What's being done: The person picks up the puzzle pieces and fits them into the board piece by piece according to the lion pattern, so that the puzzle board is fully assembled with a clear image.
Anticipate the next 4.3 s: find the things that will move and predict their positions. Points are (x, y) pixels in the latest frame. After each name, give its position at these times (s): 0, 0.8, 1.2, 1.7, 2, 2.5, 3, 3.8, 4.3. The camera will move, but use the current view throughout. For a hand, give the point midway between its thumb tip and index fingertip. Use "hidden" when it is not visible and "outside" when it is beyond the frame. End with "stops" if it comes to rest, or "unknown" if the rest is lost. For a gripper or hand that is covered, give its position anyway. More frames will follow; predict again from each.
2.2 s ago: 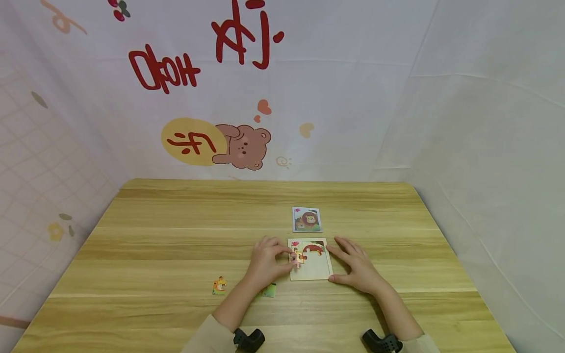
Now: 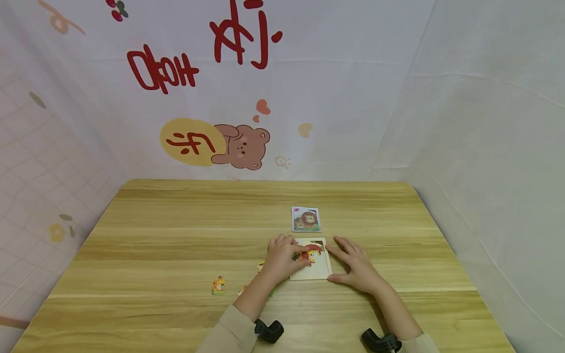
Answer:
puzzle piece with lion's face: (260, 266) (260, 266) (260, 266) (260, 266) (260, 266) (263, 267) (274, 262) (303, 260) (316, 257)
left hand: (310, 258) (290, 264) (272, 266) (260, 269) (259, 270) (261, 271) (274, 266) (306, 262) (316, 261)

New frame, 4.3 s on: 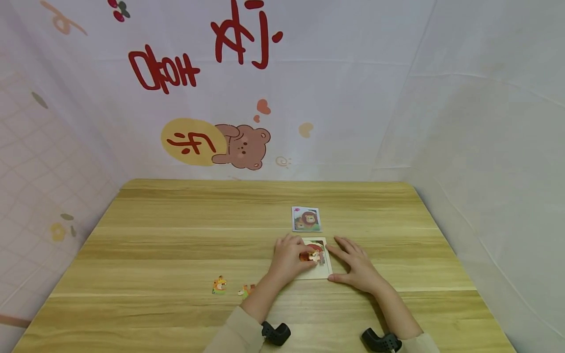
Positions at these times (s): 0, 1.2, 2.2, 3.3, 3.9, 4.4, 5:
left hand: (316, 260) (320, 260) (320, 259) (269, 269) (238, 283) (221, 289) (218, 292)

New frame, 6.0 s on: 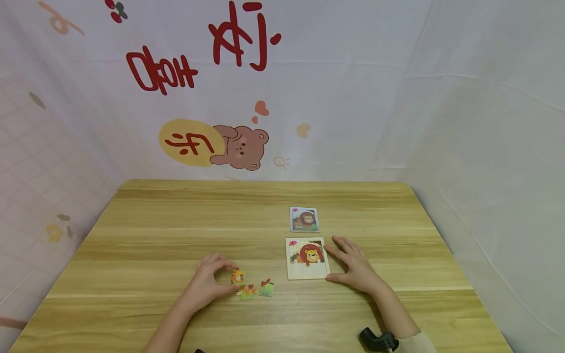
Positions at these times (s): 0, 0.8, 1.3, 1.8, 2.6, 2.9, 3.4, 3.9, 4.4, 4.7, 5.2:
puzzle piece with orange lion cub: (237, 277) (276, 270) (292, 266) (297, 266) stops
left hand: (238, 282) (279, 274) (294, 271) (296, 272) (298, 268) (298, 268) (283, 275) (258, 288) (243, 296) stops

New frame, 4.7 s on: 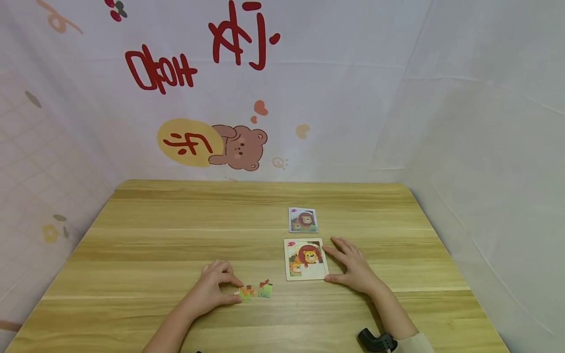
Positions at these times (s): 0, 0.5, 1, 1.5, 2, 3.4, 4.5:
orange and green puzzle piece with lion's body: (246, 292) (246, 291) (252, 284) (271, 278) (288, 275) (307, 270) (307, 271)
left hand: (242, 299) (243, 297) (249, 290) (267, 282) (285, 278) (306, 273) (306, 274)

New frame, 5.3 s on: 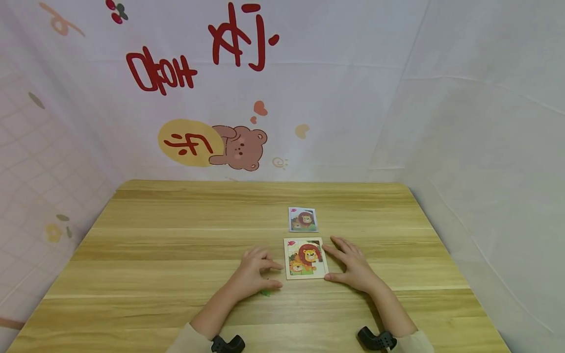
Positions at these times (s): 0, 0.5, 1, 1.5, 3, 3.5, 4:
green puzzle piece with red tip: (266, 293) (266, 293) (265, 288) (268, 287) (313, 265) (318, 267) (318, 267)
left hand: (282, 280) (265, 291) (261, 294) (265, 294) (312, 268) (316, 271) (317, 272)

